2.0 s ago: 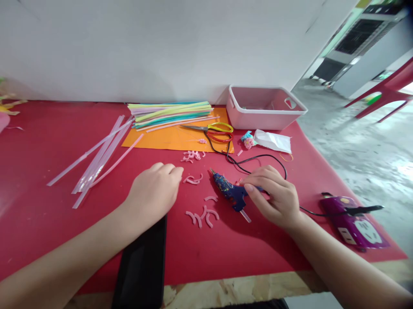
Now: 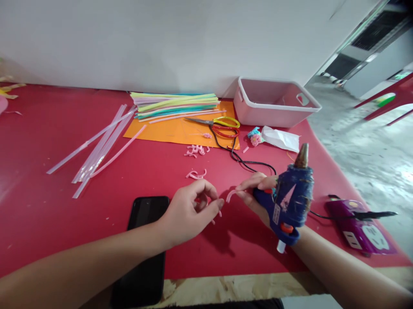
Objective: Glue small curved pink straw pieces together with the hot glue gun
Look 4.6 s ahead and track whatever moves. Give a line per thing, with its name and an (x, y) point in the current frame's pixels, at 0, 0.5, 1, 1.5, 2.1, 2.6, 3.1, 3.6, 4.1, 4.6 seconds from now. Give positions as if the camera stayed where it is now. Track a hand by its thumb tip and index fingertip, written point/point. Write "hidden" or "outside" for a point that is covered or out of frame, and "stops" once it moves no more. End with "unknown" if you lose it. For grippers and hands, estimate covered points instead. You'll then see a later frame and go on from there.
blue hot glue gun: (290, 202) (280, 203) (273, 202) (247, 205) (251, 206) (252, 206) (253, 205) (249, 205) stops
curved pink straw piece: (232, 193) (227, 194) (215, 178) (211, 178) (213, 179) (213, 178) stops
left hand: (224, 200)/(216, 203) (222, 204)/(222, 214) (209, 185)/(214, 193) (204, 186)/(204, 202) (207, 188)/(211, 192) (206, 187)/(208, 195) (207, 187)/(213, 190) (206, 186)/(212, 192) (204, 186)/(213, 187) (205, 185)/(213, 186)
right hand: (239, 191)/(251, 191) (236, 196)/(239, 194) (242, 195)/(249, 195) (242, 203)/(237, 197) (248, 209)/(239, 199) (244, 203)/(242, 200) (243, 201)/(242, 199) (243, 203)/(239, 198) stops

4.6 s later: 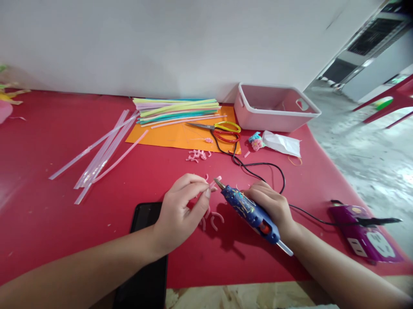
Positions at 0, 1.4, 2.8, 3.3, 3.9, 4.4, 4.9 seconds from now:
blue hot glue gun: (249, 212) (252, 211) (244, 190) (239, 195) (239, 195) (239, 195) (242, 198)
curved pink straw piece: (215, 182) (214, 182) (214, 181) (233, 206) (230, 211) (226, 197) (199, 166)
left hand: (207, 191)/(215, 193) (207, 190)/(215, 196) (207, 190)/(216, 191) (220, 213)/(227, 211) (220, 217)/(225, 219) (217, 203)/(221, 210) (198, 174)/(203, 183)
right hand: (244, 211)/(240, 205) (245, 208)/(240, 204) (267, 200)/(247, 185) (249, 201)/(238, 198) (239, 217)/(228, 211) (242, 211)/(232, 196) (265, 200)/(243, 190)

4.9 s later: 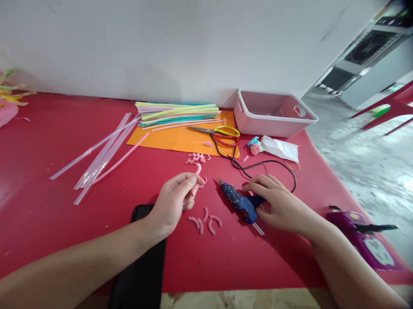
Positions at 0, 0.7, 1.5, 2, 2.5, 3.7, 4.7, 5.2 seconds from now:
blue hot glue gun: (240, 202) (239, 213) (245, 219) (246, 221) (248, 222) (249, 223) (254, 219) (248, 222)
curved pink straw piece: (198, 169) (211, 185) (214, 187) stops
left hand: (197, 177)/(202, 186) (203, 193)/(208, 204) (206, 196)/(209, 205) (206, 197)/(211, 205) (207, 195)/(213, 204) (207, 197)/(211, 208) (206, 197)/(213, 205) (206, 196)/(210, 209)
right hand: (263, 205)/(242, 193) (245, 201)/(238, 199) (243, 212)/(238, 205) (242, 216)/(237, 207) (245, 215)/(238, 208) (247, 221)/(238, 210) (249, 215)/(241, 207) (245, 222)/(238, 209)

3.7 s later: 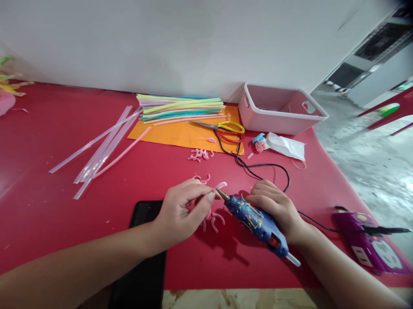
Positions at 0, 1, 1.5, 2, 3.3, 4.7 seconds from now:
blue hot glue gun: (256, 223) (262, 220) (256, 222) hidden (283, 205) (264, 214)
curved pink straw piece: (221, 185) (219, 186) (220, 185) (239, 220) (235, 222) (218, 179)
left hand: (211, 194)/(215, 206) (210, 194)/(217, 203) (210, 193)/(214, 207) (224, 223)/(229, 224) (235, 219)/(220, 226) (211, 184)/(212, 190)

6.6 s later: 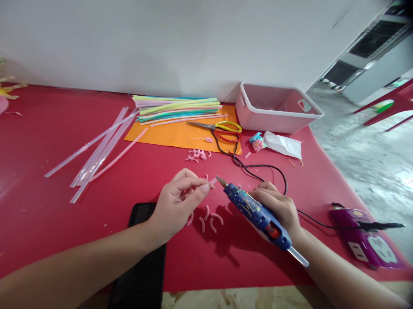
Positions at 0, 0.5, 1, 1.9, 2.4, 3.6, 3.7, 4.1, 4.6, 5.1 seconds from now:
blue hot glue gun: (257, 215) (255, 220) (253, 221) (259, 213) (258, 215) (260, 213) (258, 212) (257, 212) (254, 214) (249, 219)
left hand: (208, 186)/(212, 189) (209, 187)/(212, 189) (209, 188)/(213, 190) (207, 184)/(212, 187) (209, 185)/(214, 189) (210, 184)/(213, 189) (210, 184)/(214, 189) (209, 184)/(213, 190) (206, 185)/(207, 197) (204, 189)/(197, 203)
right hand: (248, 211)/(245, 208) (247, 223)/(240, 209) (248, 222)/(240, 210) (249, 206)/(248, 206) (249, 210)/(247, 208) (249, 207)/(245, 203) (248, 206)/(243, 201) (248, 207)/(247, 206) (248, 210)/(243, 203) (249, 215)/(242, 205)

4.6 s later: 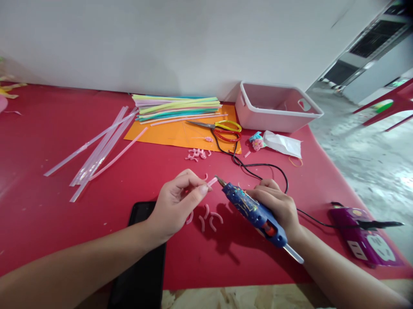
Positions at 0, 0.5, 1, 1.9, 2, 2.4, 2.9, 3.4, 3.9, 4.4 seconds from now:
blue hot glue gun: (254, 213) (248, 217) (248, 217) (249, 218) (250, 219) (251, 219) (250, 222) (253, 216) (254, 214) (251, 208)
left hand: (205, 184)/(207, 196) (204, 188)/(197, 202) (204, 189)/(196, 202) (207, 188)/(204, 200) (208, 188)/(206, 199) (209, 189)/(209, 198) (210, 187)/(214, 192) (212, 186)/(214, 189) (211, 186)/(213, 190) (209, 182)/(205, 194)

